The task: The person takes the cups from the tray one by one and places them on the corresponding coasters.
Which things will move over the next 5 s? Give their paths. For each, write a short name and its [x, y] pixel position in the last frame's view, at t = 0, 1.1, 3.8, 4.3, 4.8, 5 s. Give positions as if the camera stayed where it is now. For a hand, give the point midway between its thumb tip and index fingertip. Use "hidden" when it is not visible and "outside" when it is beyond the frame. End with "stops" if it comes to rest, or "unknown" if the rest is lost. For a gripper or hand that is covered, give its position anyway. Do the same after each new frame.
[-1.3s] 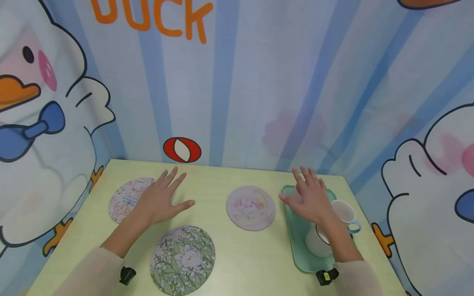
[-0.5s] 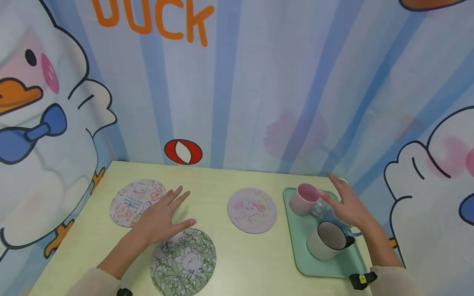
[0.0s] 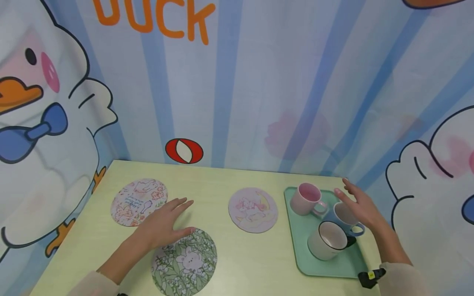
left hand: [197, 210] [206, 241] [201, 231] [200, 228] [196, 222] [196, 222]
right hand: [331, 182] [346, 194] [339, 209] [336, 211] stops

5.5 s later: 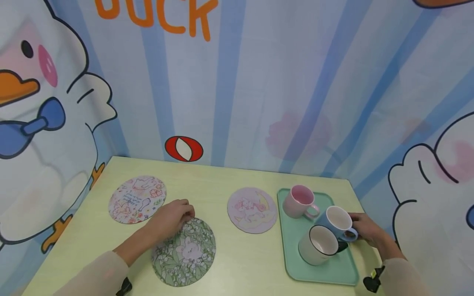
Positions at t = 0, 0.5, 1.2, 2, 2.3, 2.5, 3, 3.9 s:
green floral round coaster: [184, 252] [187, 237] [189, 222] [191, 212] [191, 210] [192, 208] stops
left hand: [195, 213] [196, 201] [198, 190] [199, 183] [199, 182] [201, 180] [203, 178] [208, 184]

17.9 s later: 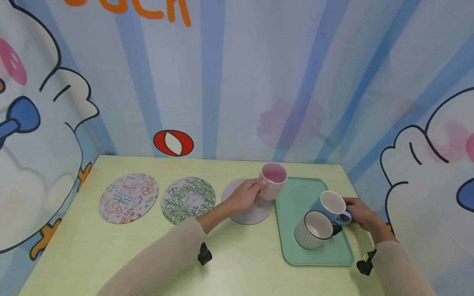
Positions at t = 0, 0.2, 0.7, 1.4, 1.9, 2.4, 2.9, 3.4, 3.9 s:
pink mug: [272, 181] [266, 181] [259, 184] [246, 180] [224, 172] [214, 166] [200, 163] [184, 160] [171, 158]
left hand: [259, 185] [254, 186] [247, 189] [233, 186] [216, 181] [207, 176] [192, 173] [178, 170] [165, 170]

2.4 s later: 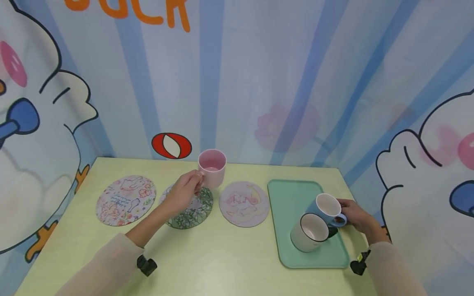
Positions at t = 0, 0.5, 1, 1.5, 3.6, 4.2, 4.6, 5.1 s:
pink mug: [212, 169] [197, 165] [182, 162] [169, 160] [123, 179] [122, 184] [121, 187] [121, 188]
left hand: [204, 178] [190, 175] [176, 172] [163, 172] [121, 186] [121, 191] [120, 194] [121, 195]

